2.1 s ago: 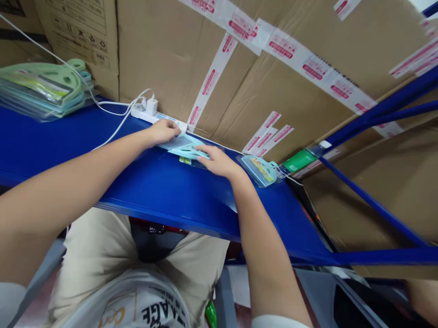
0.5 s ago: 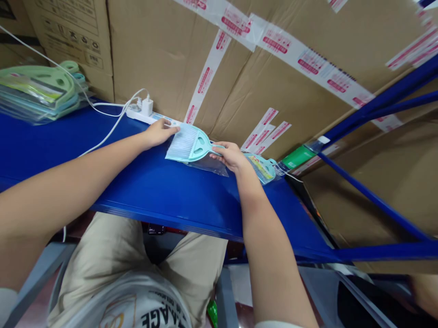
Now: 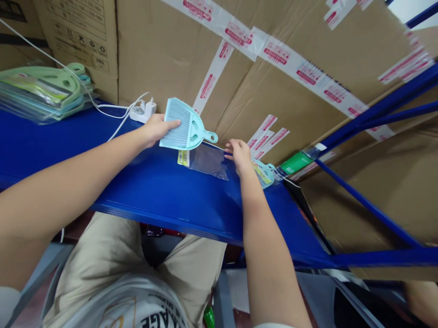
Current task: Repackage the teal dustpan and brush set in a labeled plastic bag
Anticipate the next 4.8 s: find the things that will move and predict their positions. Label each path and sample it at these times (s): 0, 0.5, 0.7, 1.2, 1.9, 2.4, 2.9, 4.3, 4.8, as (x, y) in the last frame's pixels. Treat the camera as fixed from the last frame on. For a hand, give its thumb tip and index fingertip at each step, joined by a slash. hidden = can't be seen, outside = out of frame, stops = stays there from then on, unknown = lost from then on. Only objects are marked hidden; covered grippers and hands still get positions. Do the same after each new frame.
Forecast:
teal dustpan and brush set: (185, 128) (169, 129) (174, 134) (185, 132) (186, 129) (186, 133) (192, 134) (206, 135) (217, 140)
clear plastic bag: (208, 161) (208, 161) (209, 161) (204, 155) (202, 155) (205, 151) (206, 143) (205, 138) (213, 141)
left hand: (180, 124)/(181, 122) (169, 126)/(166, 123) (174, 132)/(172, 129) (180, 126)/(184, 127) (180, 122)/(179, 124) (181, 125)/(179, 126) (180, 125)/(179, 126) (178, 140)/(178, 132) (180, 143)/(179, 141)
right hand: (225, 140)/(224, 142) (220, 155)/(221, 158) (220, 159)/(220, 156) (215, 146)/(213, 142) (216, 143)/(216, 146) (210, 146)/(214, 144) (218, 146)/(221, 143) (231, 145)/(233, 140) (241, 146)/(244, 143)

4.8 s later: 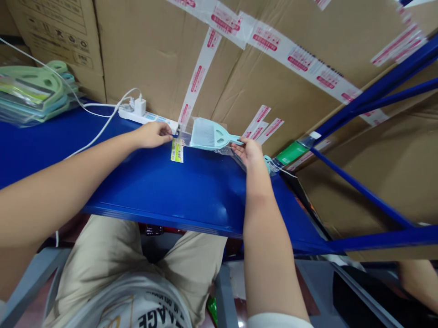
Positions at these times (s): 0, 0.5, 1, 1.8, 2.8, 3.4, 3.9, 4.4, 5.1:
teal dustpan and brush set: (211, 135) (217, 136) (218, 141) (218, 145) (200, 155) (191, 157) stops
clear plastic bag: (205, 136) (211, 136) (212, 141) (211, 146) (197, 157) (187, 159) stops
yellow-green label card: (177, 150) (179, 152) (178, 152) (177, 153) (169, 152) (156, 151) (149, 152) stops
left hand: (173, 140)/(172, 138) (184, 158)/(182, 143) (180, 156)/(180, 143) (175, 157)/(184, 140) (176, 148)/(176, 136) (170, 151)/(165, 136) (166, 152)/(163, 140) (167, 153)/(168, 139) (163, 154)/(171, 140)
right hand: (235, 140)/(238, 136) (240, 143)/(243, 139) (241, 146)/(243, 141) (241, 148)/(242, 144) (224, 157)/(222, 155) (216, 162)/(214, 160) (213, 162)/(214, 160) (213, 161)/(214, 159) (215, 153)/(216, 154)

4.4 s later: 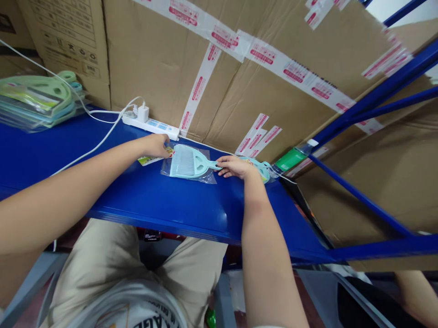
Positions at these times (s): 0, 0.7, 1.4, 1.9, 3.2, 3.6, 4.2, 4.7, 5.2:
yellow-green label card: (151, 159) (151, 159) (154, 154) (183, 143) (191, 137) (197, 133) (188, 137) (193, 135) (198, 133)
left hand: (167, 159)/(169, 145) (164, 160)/(172, 146) (180, 153)/(177, 144) (185, 156)/(190, 135) (175, 146)/(177, 139) (170, 141)/(172, 135) (183, 147)/(188, 131) (175, 144)/(180, 133) (179, 143)/(183, 109)
right hand: (213, 167)/(214, 164) (215, 159)/(216, 160) (208, 144)/(210, 150) (179, 149)/(181, 152) (201, 134)/(201, 140) (209, 130)/(207, 138) (185, 138)/(186, 142) (202, 131)/(200, 137) (205, 132)/(202, 137)

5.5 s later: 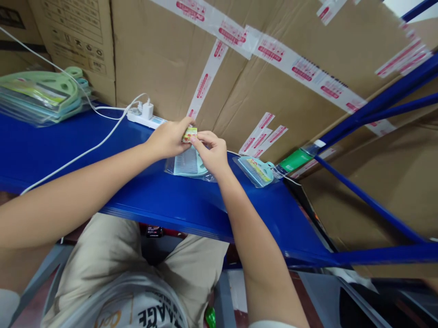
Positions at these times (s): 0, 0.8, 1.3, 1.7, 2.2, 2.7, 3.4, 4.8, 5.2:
clear plastic bag: (188, 166) (188, 166) (188, 166) (188, 166) (176, 163) (181, 166) (187, 167) (193, 162) (194, 162)
yellow-green label card: (190, 133) (208, 134) (181, 147) (160, 139) (158, 143) (164, 151) (180, 156) (191, 161) (190, 161)
left hand: (189, 143)/(195, 125) (175, 122)/(174, 115) (188, 139)/(189, 131) (164, 132)/(170, 130) (165, 139)/(172, 137) (170, 148)/(170, 149) (180, 153)/(187, 149) (186, 155)/(189, 142) (187, 154)/(187, 142)
right hand: (186, 138)/(184, 141) (216, 127)/(215, 135) (202, 134)/(200, 143) (193, 148)/(191, 152) (175, 153)/(180, 165) (183, 148)/(184, 161) (185, 147)/(184, 159) (223, 152)/(218, 155) (221, 153)/(217, 156)

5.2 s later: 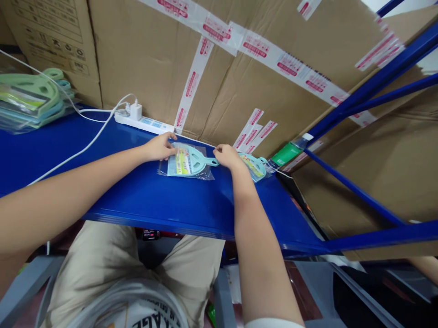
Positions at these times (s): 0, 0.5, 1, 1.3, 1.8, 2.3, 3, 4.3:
teal dustpan and brush set: (189, 161) (189, 161) (189, 162) (190, 162) (190, 161) (190, 162) (191, 161) (230, 165)
clear plastic bag: (185, 162) (185, 162) (186, 163) (186, 162) (186, 162) (186, 163) (187, 162) (227, 165)
yellow-green label card: (183, 161) (182, 161) (183, 162) (183, 161) (183, 162) (186, 162) (186, 160) (230, 165)
left hand: (178, 155)/(178, 142) (178, 152)/(177, 142) (181, 152)/(179, 141) (181, 150)/(180, 141) (181, 152)/(179, 143) (181, 153)/(181, 145) (178, 154)/(178, 143) (178, 160)/(181, 154)
right hand: (214, 152)/(210, 155) (205, 151)/(204, 160) (203, 151)/(203, 160) (203, 152)/(202, 160) (202, 152)/(202, 159) (202, 151)/(203, 160) (214, 156)/(213, 162) (246, 166)/(246, 162)

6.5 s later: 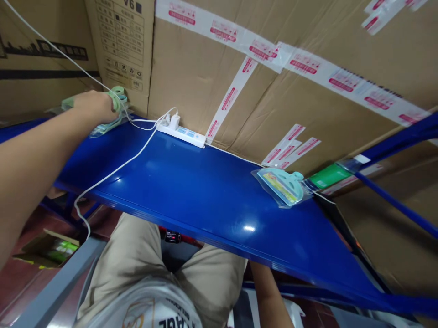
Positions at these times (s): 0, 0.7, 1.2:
bagged green dustpan set: (106, 106) (91, 97) (211, 159)
left hand: (119, 114)/(107, 109) (88, 98)/(70, 99) (194, 172)/(199, 170)

